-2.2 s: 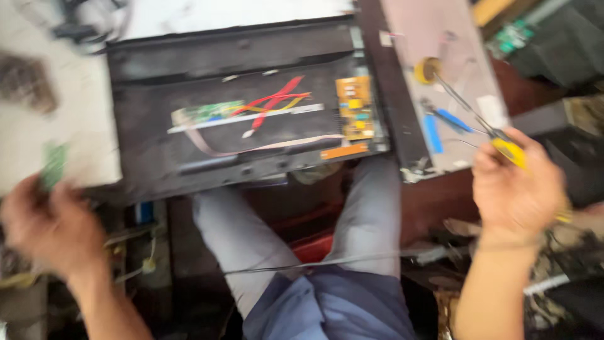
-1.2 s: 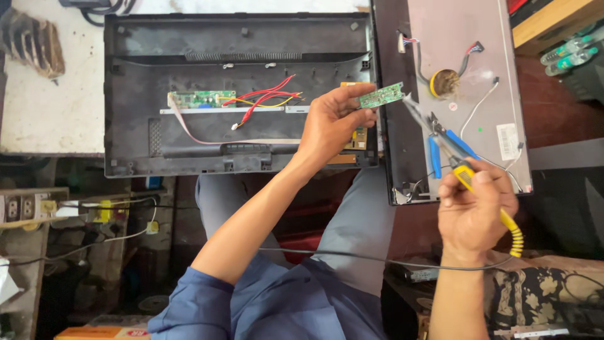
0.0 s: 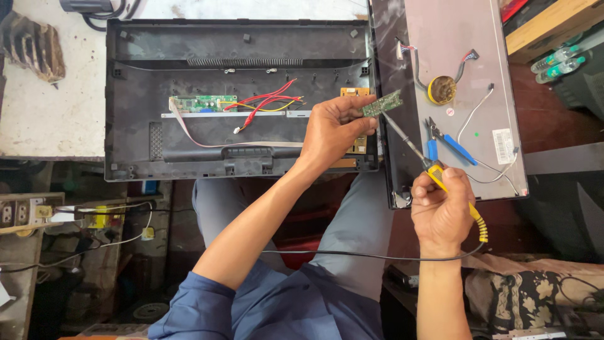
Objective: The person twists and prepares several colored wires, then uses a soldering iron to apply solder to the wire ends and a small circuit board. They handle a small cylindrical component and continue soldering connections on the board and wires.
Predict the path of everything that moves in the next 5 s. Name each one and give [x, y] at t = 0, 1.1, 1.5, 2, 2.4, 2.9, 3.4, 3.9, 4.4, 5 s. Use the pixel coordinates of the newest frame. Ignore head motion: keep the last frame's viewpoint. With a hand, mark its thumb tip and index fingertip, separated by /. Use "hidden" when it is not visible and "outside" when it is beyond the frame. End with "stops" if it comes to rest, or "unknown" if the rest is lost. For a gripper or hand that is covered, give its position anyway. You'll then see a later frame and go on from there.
yellow soldering iron: [434, 171] [443, 173] [444, 175] [444, 176] [442, 179] [459, 189] [471, 199] [485, 190] [365, 152] [344, 141]
small green circuit board: [382, 105] [385, 114] [385, 113] [390, 112] [393, 110] [386, 109] [390, 116] [404, 114] stops
bunch of red and yellow wires: [269, 101] [269, 101] [269, 101] [269, 101] [269, 101] [269, 101] [269, 101] [269, 101] [276, 80] [277, 81]
left hand: [372, 122]/[373, 98] [368, 123]/[376, 102] [370, 123]/[375, 103] [378, 125]/[379, 104] [387, 129]/[383, 107] [385, 127]/[378, 105] [388, 124]/[384, 104] [372, 122]/[367, 108] [281, 86]/[278, 77] [283, 81]/[285, 76]
right hand: [451, 172]/[441, 172] [460, 171]/[447, 174] [462, 175]/[453, 173] [462, 176]/[449, 180] [459, 178]/[444, 182] [477, 189]/[464, 196] [486, 198]/[467, 199] [501, 196]/[490, 212] [374, 155]/[373, 146] [348, 147]/[349, 137]

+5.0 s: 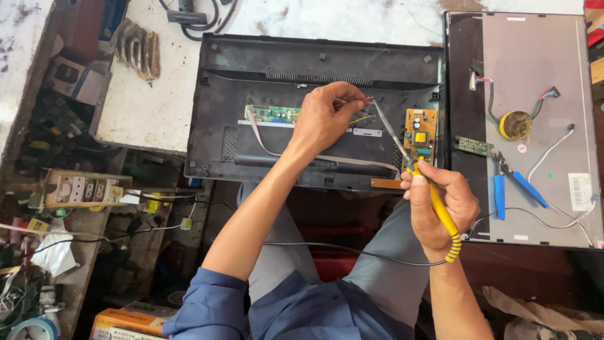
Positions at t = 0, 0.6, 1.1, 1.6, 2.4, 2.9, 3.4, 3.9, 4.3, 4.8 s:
yellow soldering iron: [415, 170] [414, 169] [412, 169] [411, 169] [475, 191] [578, 255] [555, 250] [543, 245] [539, 243] [531, 243]
small green circuit board: [474, 146] [474, 146] [474, 146] [474, 146] [474, 146] [479, 149] [507, 151] [506, 153] [506, 156] [503, 160]
left hand: [360, 102]/[361, 98] [361, 103]/[362, 98] [361, 104]/[363, 99] [366, 102]/[366, 99] [359, 109]/[367, 90] [469, 154]/[473, 141] [496, 163]/[501, 140] [487, 166]/[493, 144] [487, 169]/[495, 149] [486, 170]/[496, 153]
right hand: [419, 177]/[422, 167] [419, 174]/[421, 166] [414, 176]/[418, 167] [414, 177]/[418, 168] [493, 197]/[490, 193] [603, 265]/[589, 260] [580, 262]/[567, 255] [567, 255]/[555, 248] [562, 253]/[549, 248] [552, 247]/[535, 248]

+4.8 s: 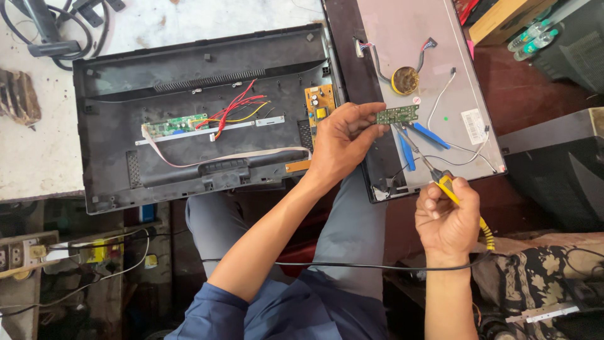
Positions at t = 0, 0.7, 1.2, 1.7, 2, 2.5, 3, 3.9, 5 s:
yellow soldering iron: [444, 182] [449, 182] [437, 181] [428, 182] [429, 182] [430, 183] [419, 183] [431, 188] [443, 169]
small green circuit board: [396, 114] [397, 115] [397, 111] [395, 110] [395, 110] [395, 111] [394, 109] [392, 111] [380, 116]
left hand: [379, 127]/[383, 109] [382, 130]/[380, 113] [384, 132]/[376, 124] [385, 130]/[374, 127] [385, 129]/[373, 127] [385, 130]/[373, 128] [385, 131]/[372, 129] [385, 130]/[374, 126] [257, 112]/[249, 100]
right hand: [461, 180]/[448, 185] [468, 185]/[460, 185] [453, 181]/[439, 187] [444, 183]/[431, 186] [445, 183]/[431, 187] [446, 185]/[431, 188] [436, 184]/[422, 188] [448, 193]/[437, 194] [462, 168]/[449, 187]

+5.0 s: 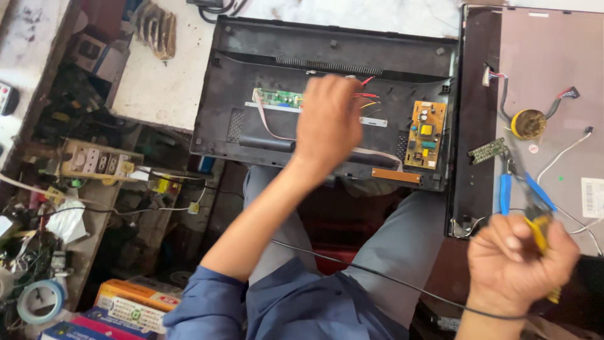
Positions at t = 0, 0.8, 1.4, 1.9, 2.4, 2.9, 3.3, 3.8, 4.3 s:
yellow soldering iron: [536, 222] [432, 169] [396, 158] [394, 158] [392, 157] [396, 158] [527, 206] [558, 221] [562, 225]
bunch of red and yellow wires: [364, 94] [348, 83] [344, 80] [345, 81] [346, 82] [348, 85] [348, 89] [348, 94] [348, 94]
left hand: [362, 106]/[361, 92] [353, 93]/[347, 90] [355, 86]/[345, 89] [355, 87]/[345, 90] [355, 88]/[345, 88] [348, 92]/[348, 89] [360, 89]/[366, 58] [489, 135]/[498, 125] [480, 159]/[477, 141]
right hand: [559, 229]/[538, 243] [449, 172]/[441, 170] [401, 163]/[403, 155] unknown

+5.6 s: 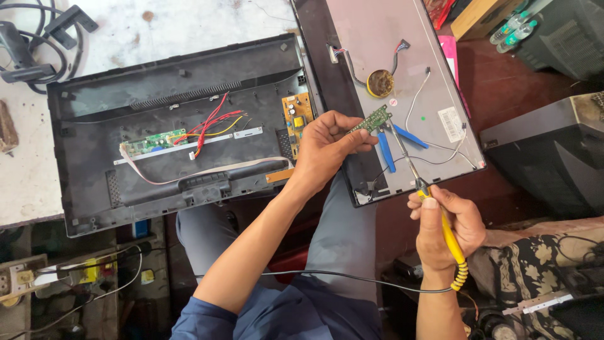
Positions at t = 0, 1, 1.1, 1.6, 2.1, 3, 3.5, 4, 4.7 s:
yellow soldering iron: [423, 191] [411, 196] [411, 197] [416, 198] [448, 191] [377, 160] [306, 159] [293, 164] [288, 163]
small green circuit board: [372, 122] [377, 125] [377, 126] [376, 125] [362, 123] [352, 126] stops
left hand: [361, 131]/[359, 125] [373, 137]/[367, 132] [373, 138]/[367, 133] [373, 136]/[368, 134] [364, 127]/[356, 121] [231, 118]/[210, 87] [239, 117]/[233, 115] [238, 117]/[238, 112] [235, 111]/[235, 112]
right hand: [429, 199]/[435, 191] [408, 202]/[418, 196] [408, 201]/[417, 196] [417, 201]/[425, 197] [465, 188]/[453, 195] [394, 154]/[388, 166] [314, 158]/[312, 155] [297, 166]/[299, 159] [291, 167]/[294, 160]

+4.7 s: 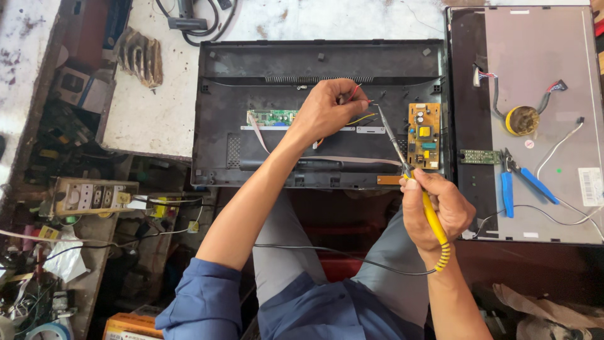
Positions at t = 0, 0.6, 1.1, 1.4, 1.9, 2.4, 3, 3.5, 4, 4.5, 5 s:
yellow soldering iron: [410, 175] [407, 174] [405, 174] [404, 174] [404, 174] [542, 223] [559, 258] [543, 247] stops
small green circuit board: [480, 157] [480, 157] [480, 157] [480, 157] [480, 157] [480, 157] [502, 158] [509, 165] stops
bunch of red and yellow wires: [359, 101] [359, 101] [359, 101] [358, 101] [360, 102] [378, 117] stops
left hand: [365, 104]/[362, 104] [365, 105]/[362, 105] [366, 105]/[363, 104] [366, 106]/[362, 104] [366, 106]/[363, 105] [371, 110]/[375, 81] [491, 168]/[493, 154] [504, 175]/[511, 155] stops
right hand: [412, 179]/[418, 174] [410, 177]/[416, 172] [409, 177]/[414, 169] [408, 177]/[413, 168] [407, 178]/[412, 170] [559, 230]/[553, 234] [571, 266]/[570, 263] [546, 256]/[554, 251] [543, 255]/[554, 249] [533, 251]/[549, 248] [531, 249]/[550, 250]

